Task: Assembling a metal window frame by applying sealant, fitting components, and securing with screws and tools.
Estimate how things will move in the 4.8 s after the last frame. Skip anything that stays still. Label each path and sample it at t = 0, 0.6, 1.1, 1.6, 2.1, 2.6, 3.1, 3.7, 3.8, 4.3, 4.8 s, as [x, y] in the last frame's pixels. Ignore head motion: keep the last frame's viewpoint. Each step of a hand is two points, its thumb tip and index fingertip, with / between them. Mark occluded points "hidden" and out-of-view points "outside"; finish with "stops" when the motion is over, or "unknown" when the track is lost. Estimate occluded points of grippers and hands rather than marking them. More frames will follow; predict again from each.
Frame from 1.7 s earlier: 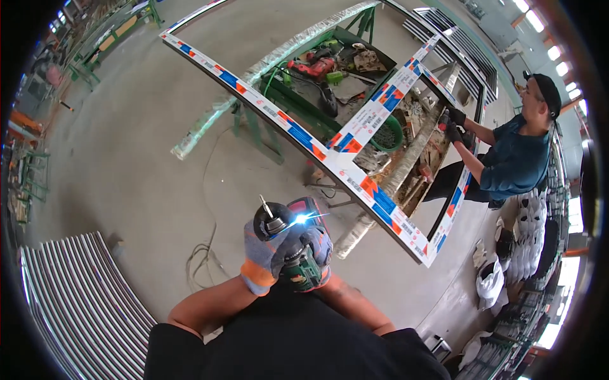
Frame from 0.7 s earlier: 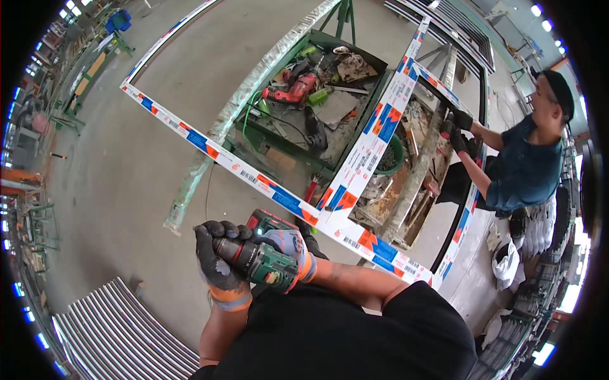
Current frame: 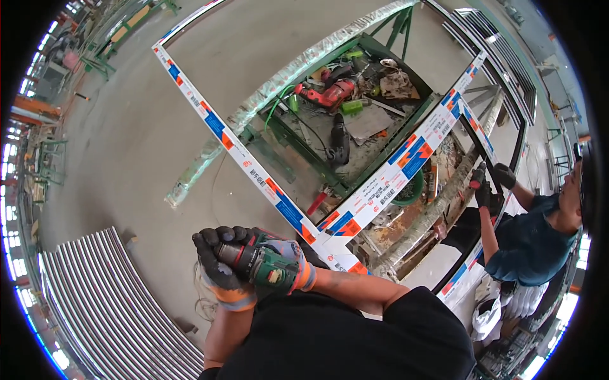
green cordless drill: [266, 263] [291, 264] [292, 267] [288, 270] [283, 268] [284, 271] [289, 269] stops
left hand: [196, 235]/[215, 244] [192, 228]/[204, 213] [268, 246]/[271, 235] [247, 257]/[266, 241] [263, 253]/[259, 244] [269, 258]/[264, 247] [265, 253]/[259, 247] [263, 252]/[262, 244] [262, 251]/[262, 245] [260, 248]/[262, 248] [261, 253]/[262, 245]
right hand: [254, 273]/[253, 259] [261, 256]/[258, 246] [267, 270]/[265, 246] [266, 259]/[260, 248] [269, 257]/[265, 245] [267, 260]/[263, 250] [281, 254]/[273, 242] [277, 246]/[264, 242] [278, 244]/[266, 242] [275, 258]/[269, 249] [276, 272]/[270, 252]

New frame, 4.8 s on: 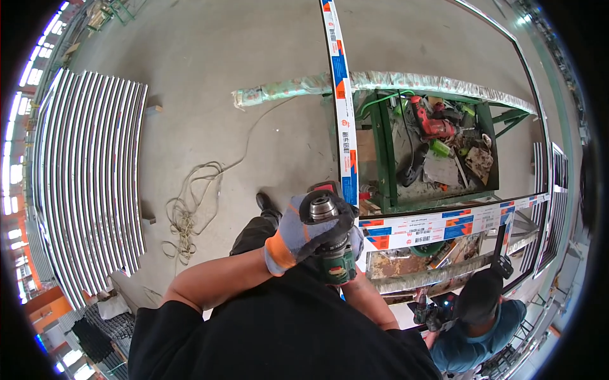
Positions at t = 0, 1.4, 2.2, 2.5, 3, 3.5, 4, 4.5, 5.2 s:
green cordless drill: [332, 249] [268, 266] [241, 374] outside outside [232, 379] [246, 361] [247, 333] [252, 323]
left hand: [345, 221]/[344, 213] [286, 260]/[298, 252] outside outside outside [217, 373]/outside [224, 358]/[236, 366] [217, 341]/[234, 347] [223, 334]/[240, 340]
right hand: [306, 236]/[313, 215] [269, 232]/[286, 224] [259, 360]/[271, 364] [249, 372]/[258, 376] [238, 368]/[245, 374] [239, 366]/[246, 372] [247, 348]/[257, 355] [237, 319]/[255, 324] [242, 310]/[260, 315]

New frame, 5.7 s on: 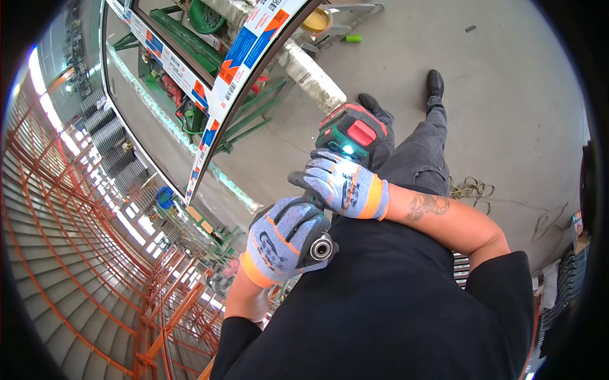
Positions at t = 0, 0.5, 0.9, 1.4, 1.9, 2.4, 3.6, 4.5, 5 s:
green cordless drill: [335, 182] [350, 180] [370, 183] [378, 217] [401, 216] [419, 217] [295, 158] [199, 163] [159, 158]
metal driver bit: hidden hidden hidden hidden hidden hidden [219, 205] [159, 208] [141, 189]
left hand: [330, 246]/[326, 224] [343, 248]/[344, 226] [359, 250]/[361, 226] [368, 241]/[356, 190] [417, 227]/[388, 174] [450, 231]/[408, 170] [205, 210]/[207, 192] [150, 209]/[155, 194] [134, 189]/[139, 177]
right hand: [317, 197]/[293, 176] [330, 195]/[304, 171] [348, 197]/[323, 171] [380, 202]/[361, 161] [401, 207]/[385, 150] [414, 208]/[399, 147] [299, 168]/[284, 163] [201, 180]/[204, 175] [167, 174]/[172, 172]

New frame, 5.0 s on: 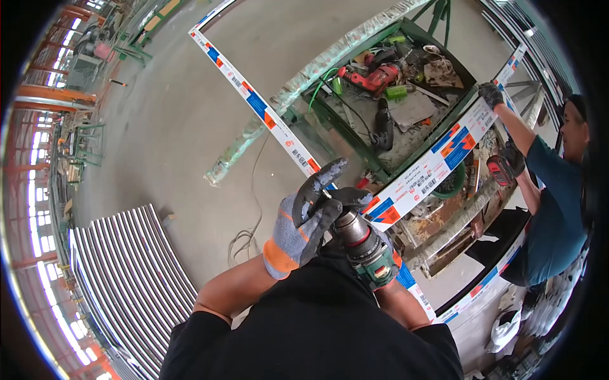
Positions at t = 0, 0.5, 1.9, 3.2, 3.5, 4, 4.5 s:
green cordless drill: [366, 249] [372, 246] [333, 272] [335, 268] stops
metal driver bit: [327, 194] [334, 196] [278, 233] [296, 222] [303, 220] [301, 225] [306, 215]
left hand: [342, 202]/[343, 166] [341, 206]/[349, 173] [287, 236]/[303, 242] [323, 238]/[315, 235] [329, 240]/[321, 235] [330, 243]/[323, 241] [334, 245]/[328, 227]
right hand: [327, 215]/[319, 201] [333, 219]/[328, 206] [315, 263]/[317, 251] [325, 266]/[327, 247] [327, 264]/[330, 244] [329, 261]/[332, 242] [330, 256]/[332, 234]

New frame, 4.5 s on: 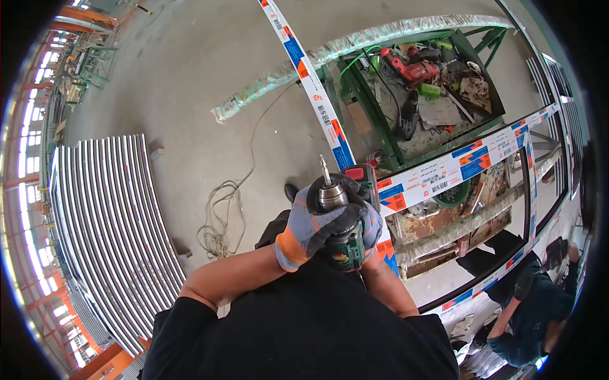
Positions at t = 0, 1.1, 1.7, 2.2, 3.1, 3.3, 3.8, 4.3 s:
green cordless drill: [344, 236] [321, 220] [358, 311] [376, 361] [438, 307] [437, 311] stops
metal driver bit: [325, 171] [297, 154] [397, 282] [407, 342] [457, 286] [455, 288] [447, 294] [448, 293]
left hand: [356, 210]/[352, 190] [322, 178]/[326, 173] [342, 223]/[351, 220] [388, 232]/[393, 224] [443, 202]/[444, 190] [463, 178]/[463, 168] [466, 166]/[469, 163] [470, 162]/[471, 153]
right hand: [333, 224]/[342, 201] [311, 221]/[323, 202] [355, 296]/[368, 294] [373, 357]/[376, 356] [436, 306]/[450, 304] [433, 305]/[448, 305] [434, 306]/[444, 308] [433, 308]/[444, 309]

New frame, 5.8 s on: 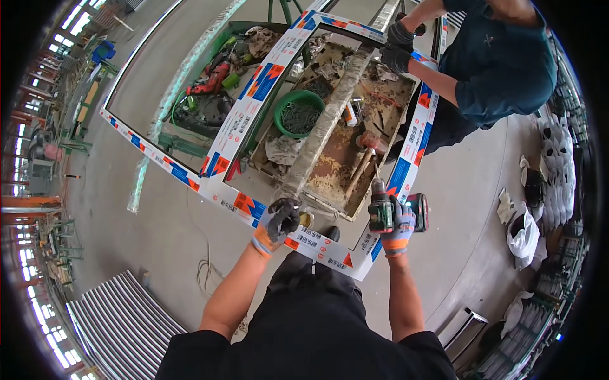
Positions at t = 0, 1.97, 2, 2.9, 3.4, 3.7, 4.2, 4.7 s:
green cordless drill: [388, 211] [315, 234] [316, 230] [276, 183] [272, 180] [271, 182] stops
metal driver bit: [377, 171] [273, 207] [274, 199] [252, 154] [245, 156] [244, 159] [245, 164] [244, 164]
small screw: hidden [261, 200] [263, 194] [244, 148] [240, 151] [238, 154] [238, 159] [238, 160]
left hand: [288, 203]/[294, 207] [253, 199]/[257, 198] [250, 194]/[254, 193] [252, 123]/[261, 108] [246, 128]/[258, 116] [239, 130]/[256, 120] stops
right hand: [385, 215]/[394, 197] [306, 245]/[304, 237] [306, 242]/[304, 232] [271, 181]/[263, 181] [266, 180]/[260, 182] [264, 184]/[260, 186] stops

